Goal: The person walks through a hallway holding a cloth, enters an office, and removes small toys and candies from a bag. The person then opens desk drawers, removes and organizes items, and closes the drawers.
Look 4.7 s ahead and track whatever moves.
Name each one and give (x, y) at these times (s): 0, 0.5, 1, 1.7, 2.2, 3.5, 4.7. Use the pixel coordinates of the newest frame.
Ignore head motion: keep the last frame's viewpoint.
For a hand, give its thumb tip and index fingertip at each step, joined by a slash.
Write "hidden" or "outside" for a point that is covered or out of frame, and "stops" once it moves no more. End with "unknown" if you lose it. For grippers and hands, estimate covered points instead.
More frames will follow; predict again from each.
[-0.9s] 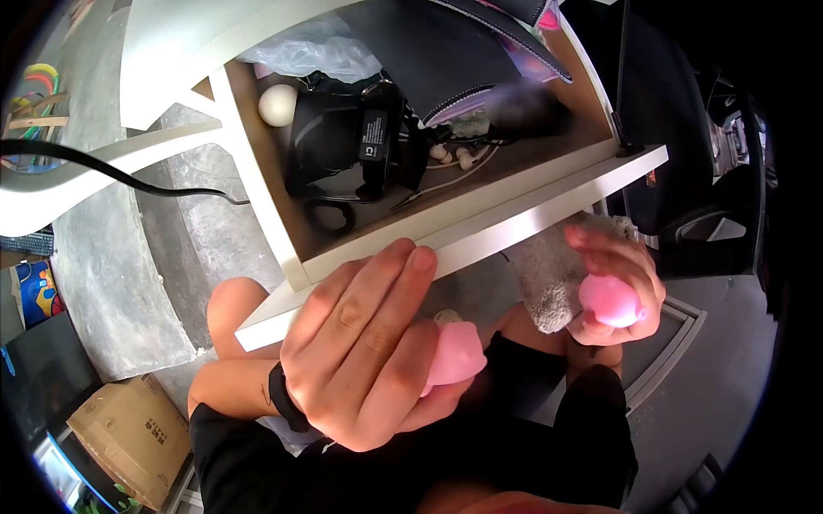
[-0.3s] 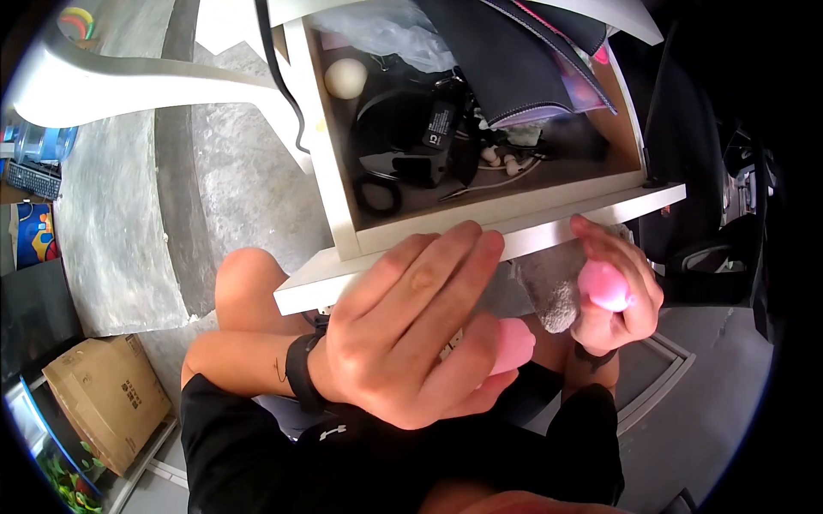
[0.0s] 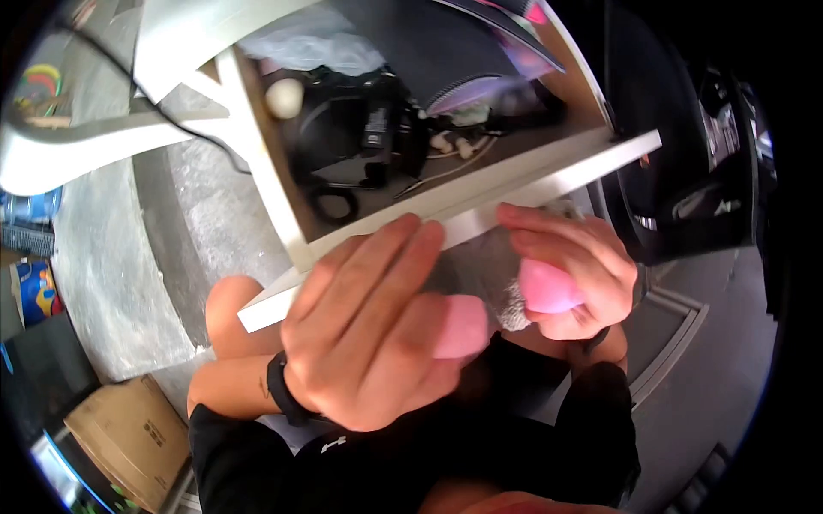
pink pig-shaped squishy toy: (460, 326) (452, 331) (505, 213) (506, 194) (508, 205) (515, 197) (455, 40)
round pink squishy toy: (550, 287) (503, 347) (544, 247) (546, 209) (551, 223) (563, 216) (491, 66)
gray cleaning cloth: (504, 276) (526, 231) (491, 292) (490, 274) (480, 285) (475, 276) (432, 136)
white ball: (284, 98) (284, 98) (284, 98) hidden hidden (290, 106) (127, 162)
white drawer with pouch and electronics: (431, 161) (431, 161) (431, 161) (431, 161) (431, 161) (431, 161) (368, 69)
left hand: (451, 310)/(427, 290) (450, 316)/(444, 270) (421, 335)/(470, 250) (369, 90)/(341, 27) (427, 166)/(414, 75) (263, 156)/(285, 86) (106, 240)/(97, 168)
right hand: (494, 305)/(515, 238) (450, 331)/(468, 289) (513, 228)/(531, 207) (530, 207)/(540, 187) (530, 220)/(534, 198) (539, 209)/(547, 182) (468, 74)/(491, 31)

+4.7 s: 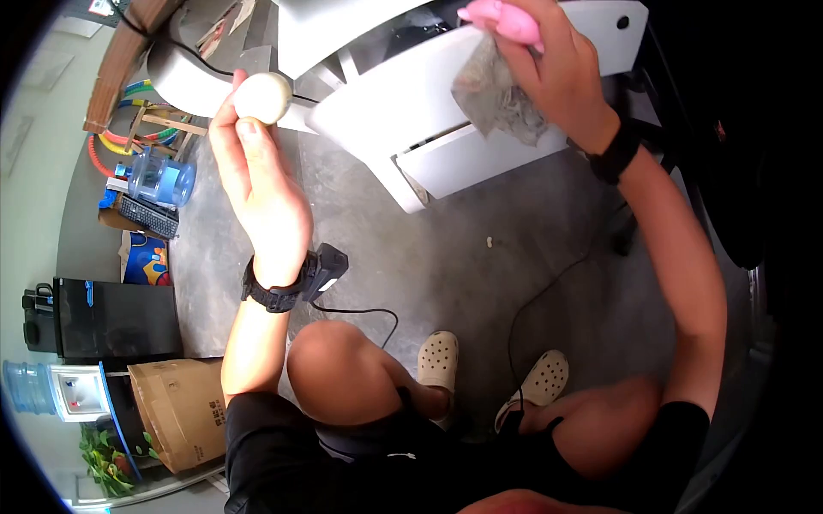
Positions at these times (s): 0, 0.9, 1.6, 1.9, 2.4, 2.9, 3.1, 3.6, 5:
pink pig-shaped squishy toy: (484, 13) hidden hidden hidden hidden (535, 285) (529, 297) (526, 296) hidden
round pink squishy toy: (518, 26) (552, 116) (583, 176) (598, 220) (594, 236) (552, 287) (548, 299) (552, 292) (535, 273)
gray cleaning cloth: (495, 93) (570, 174) (596, 222) (607, 264) (599, 271) (524, 273) (542, 267) (526, 273) hidden
white ball: (262, 99) (444, 190) (449, 254) (457, 261) (472, 274) (489, 290) (499, 284) (482, 286) hidden
white drawer with notebooks: (482, 157) (499, 147) (516, 179) (526, 204) (521, 220) (525, 228) (525, 228) (525, 228) (532, 205)
left hand: (234, 121)/(241, 87) (444, 179)/(425, 146) (455, 239)/(458, 214) (465, 277)/(475, 255) (467, 345)/(481, 334) (478, 319)/(496, 306) (488, 309)/(510, 298) (495, 323)/(503, 309) (491, 312)/(503, 281)
right hand: (508, 39)/outside (551, 126)/(538, 91) (584, 188)/(579, 171) (603, 232)/(599, 216) (600, 247)/(592, 227) (546, 301)/(535, 271) (543, 311)/(533, 282) (532, 309)/(522, 284) (540, 282)/(540, 273)

